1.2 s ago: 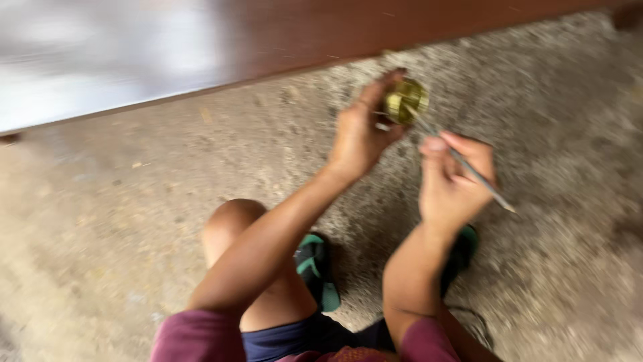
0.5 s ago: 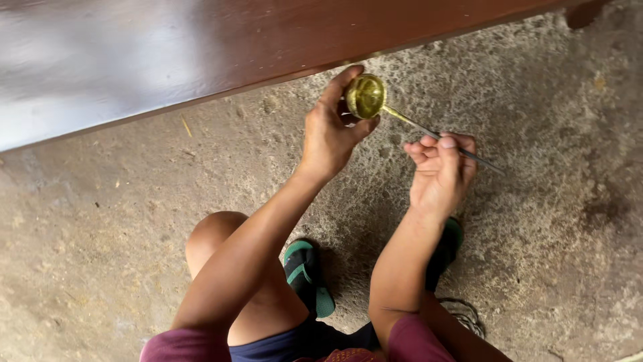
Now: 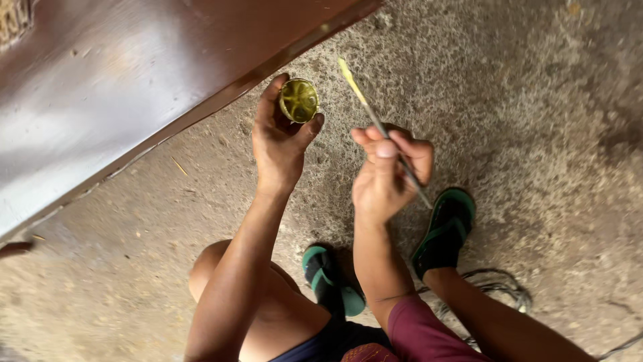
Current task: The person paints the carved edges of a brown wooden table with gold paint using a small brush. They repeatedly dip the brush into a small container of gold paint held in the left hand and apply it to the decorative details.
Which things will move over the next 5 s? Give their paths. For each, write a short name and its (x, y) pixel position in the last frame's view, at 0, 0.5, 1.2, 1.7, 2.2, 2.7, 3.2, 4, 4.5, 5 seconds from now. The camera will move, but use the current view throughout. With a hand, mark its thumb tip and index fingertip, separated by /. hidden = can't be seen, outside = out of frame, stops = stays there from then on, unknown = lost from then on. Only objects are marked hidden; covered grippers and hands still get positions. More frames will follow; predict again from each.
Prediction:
small gold paint cup: (298, 101) (301, 98) (302, 101) (304, 102) (305, 103) (303, 106) (315, 105) (322, 98) (324, 93) (318, 98)
thin gray paintbrush: (385, 134) (364, 107) (364, 106) (359, 112) (358, 116) (380, 129) (347, 130) (336, 136) (352, 123) (382, 140)
left hand: (321, 118)/(285, 76) (325, 113)/(290, 74) (324, 116)/(290, 78) (326, 117)/(292, 77) (326, 119)/(292, 78) (325, 123)/(288, 82) (331, 124)/(297, 96) (337, 116)/(306, 90) (337, 113)/(309, 90) (337, 113)/(301, 77)
right hand: (387, 139)/(392, 133) (360, 122)/(373, 113) (358, 119)/(371, 111) (354, 125)/(365, 117) (354, 126)/(364, 120) (376, 133)/(395, 130) (331, 133)/(361, 117) (316, 142)/(353, 122) (336, 126)/(369, 113) (393, 154)/(396, 154)

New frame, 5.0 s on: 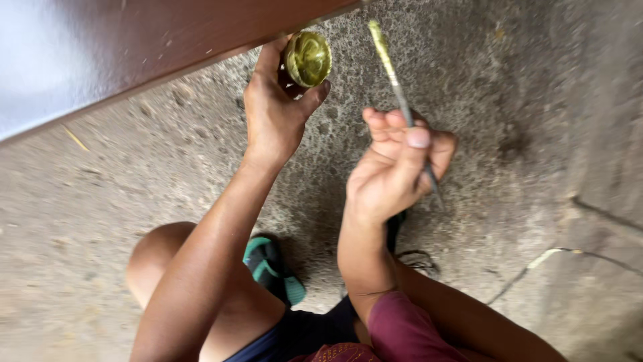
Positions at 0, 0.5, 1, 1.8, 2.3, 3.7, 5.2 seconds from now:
small gold paint cup: (308, 58) (298, 55) (297, 54) (291, 57) (275, 63) (245, 216) (243, 226)
thin gray paintbrush: (406, 114) (380, 102) (379, 100) (370, 103) (442, 228) (436, 112) (466, 107)
left hand: (328, 81)/(292, 26) (319, 79)/(284, 16) (318, 79)/(284, 17) (312, 81)/(280, 20) (298, 89)/(256, 30) (276, 236)/(223, 183) (273, 249)/(219, 195)
right hand: (421, 129)/(416, 131) (382, 114)/(385, 111) (376, 108)/(382, 103) (368, 117)/(374, 113) (417, 215)/(433, 209) (422, 107)/(435, 106) (453, 101)/(469, 93)

